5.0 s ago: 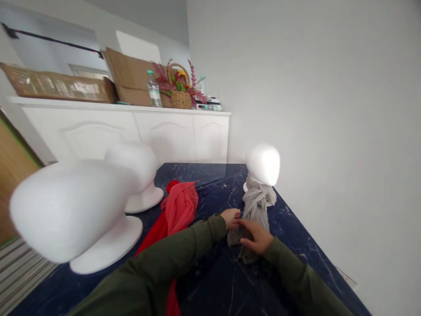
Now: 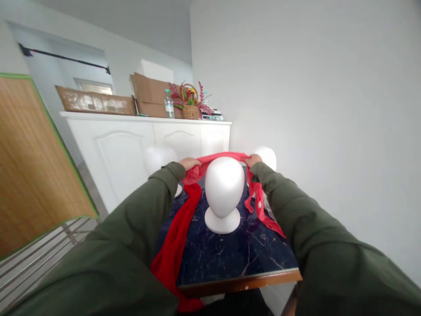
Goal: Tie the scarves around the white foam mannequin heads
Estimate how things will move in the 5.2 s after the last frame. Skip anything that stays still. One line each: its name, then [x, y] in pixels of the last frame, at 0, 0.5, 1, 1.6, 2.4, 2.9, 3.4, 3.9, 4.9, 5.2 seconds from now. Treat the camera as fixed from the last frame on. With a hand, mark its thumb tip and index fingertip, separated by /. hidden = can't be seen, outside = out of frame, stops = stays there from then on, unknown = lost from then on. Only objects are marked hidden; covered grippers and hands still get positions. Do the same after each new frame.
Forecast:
white foam mannequin head: [224, 191] [224, 191] [224, 191] [224, 191] [224, 191] [223, 191] [216, 189] [230, 187] [241, 184] [273, 181]
coral pink scarf: [222, 155] [243, 218] [221, 228] [214, 233] [215, 243] [215, 237] [212, 232] [213, 218] [233, 216] [267, 208]
left hand: [202, 164]/[201, 165] [207, 207]/[215, 207] [205, 220]/[214, 217] [217, 221]/[222, 217] [216, 224]/[225, 219] [214, 226]/[215, 224] [210, 219]/[213, 220] [202, 213]/[206, 212] [230, 204]/[226, 195] [266, 208]/[258, 191]
right hand: [242, 158]/[245, 161] [238, 205]/[239, 203] [230, 227]/[224, 222] [222, 228]/[219, 225] [209, 229]/[208, 220] [216, 227]/[213, 218] [218, 227]/[215, 221] [226, 222]/[224, 220] [243, 216]/[243, 208] [276, 208]/[276, 202]

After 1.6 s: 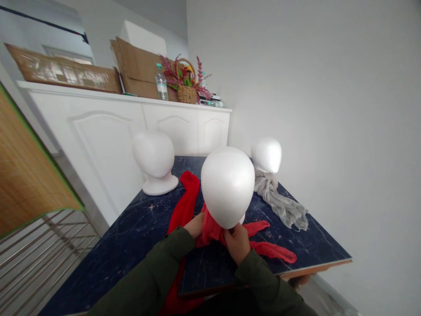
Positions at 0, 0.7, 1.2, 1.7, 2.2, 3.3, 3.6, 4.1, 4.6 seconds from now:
white foam mannequin head: [228, 188] [228, 188] [226, 186] [218, 183] [234, 182] [245, 179] [279, 176] [283, 176] [283, 176]
coral pink scarf: [216, 232] [217, 243] [216, 237] [212, 231] [214, 216] [238, 212] [273, 203] [273, 202] [270, 206]
bright red scarf: [183, 212] [183, 212] [183, 212] [183, 212] [183, 212] [183, 212] [183, 212] [183, 212] [209, 226]
left hand: [221, 220]/[226, 214] [219, 223]/[229, 218] [216, 224]/[218, 222] [212, 216]/[215, 218] [203, 211]/[207, 209] [234, 200]/[228, 190] [271, 204]/[262, 185] [248, 205]/[240, 194] [202, 223]/[205, 214]
right hand: [225, 226]/[222, 223] [212, 229]/[210, 218] [219, 225]/[215, 216] [221, 225]/[218, 218] [229, 219]/[227, 217] [248, 213]/[247, 204] [281, 204]/[281, 198] [283, 208]/[291, 202] [231, 228]/[229, 226]

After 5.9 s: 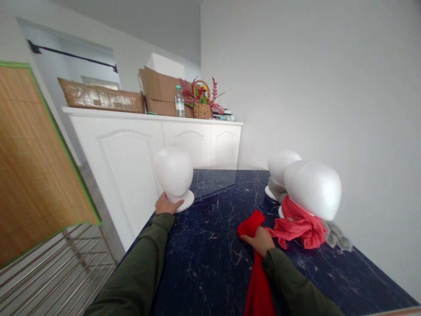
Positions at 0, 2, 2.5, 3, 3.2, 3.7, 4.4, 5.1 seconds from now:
white foam mannequin head: [174, 177] [256, 238] stops
bright red scarf: [258, 268] outside [232, 171] [204, 251] [209, 272] [260, 294] [259, 304] [257, 300]
right hand: [244, 234]/[250, 236] outside [346, 184]/[334, 182] [263, 227]/[261, 222] [264, 245]/[262, 241] [265, 291]/[249, 285] [265, 279]/[249, 272] [277, 273]/[279, 282]

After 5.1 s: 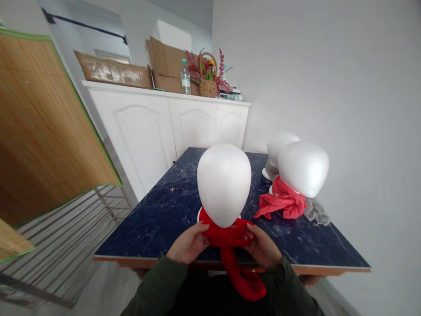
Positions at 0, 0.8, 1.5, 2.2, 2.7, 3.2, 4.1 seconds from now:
white foam mannequin head: [224, 189] [234, 192] [329, 212] stops
bright red scarf: [226, 237] [229, 240] [304, 251] [298, 241] stops
left hand: [211, 227]/[215, 220] [215, 239]/[220, 215] [293, 263]/[285, 226] [230, 205]/[234, 207] [216, 193]/[217, 192] stops
right hand: [247, 225]/[248, 232] [248, 223]/[243, 213] [327, 244]/[320, 233] [234, 218]/[234, 220] [210, 193]/[210, 189] stops

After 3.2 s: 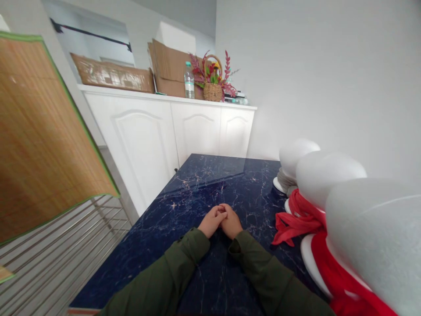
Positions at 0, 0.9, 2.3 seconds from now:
left hand: [227, 213]/[227, 210] [226, 213]/[226, 210] [307, 279]/[308, 253]
right hand: [218, 213]/[218, 206] [218, 213]/[218, 206] outside/[408, 284]

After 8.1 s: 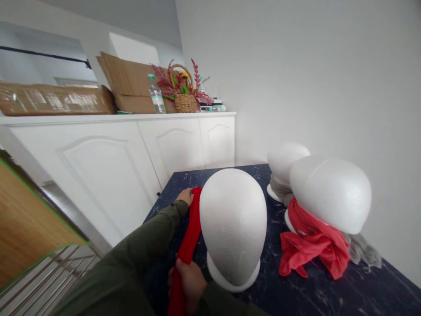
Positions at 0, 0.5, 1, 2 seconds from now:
bright red scarf: [188, 244] outside outside outside
right hand: [178, 258]/[175, 264] outside outside [253, 270]/[245, 242]

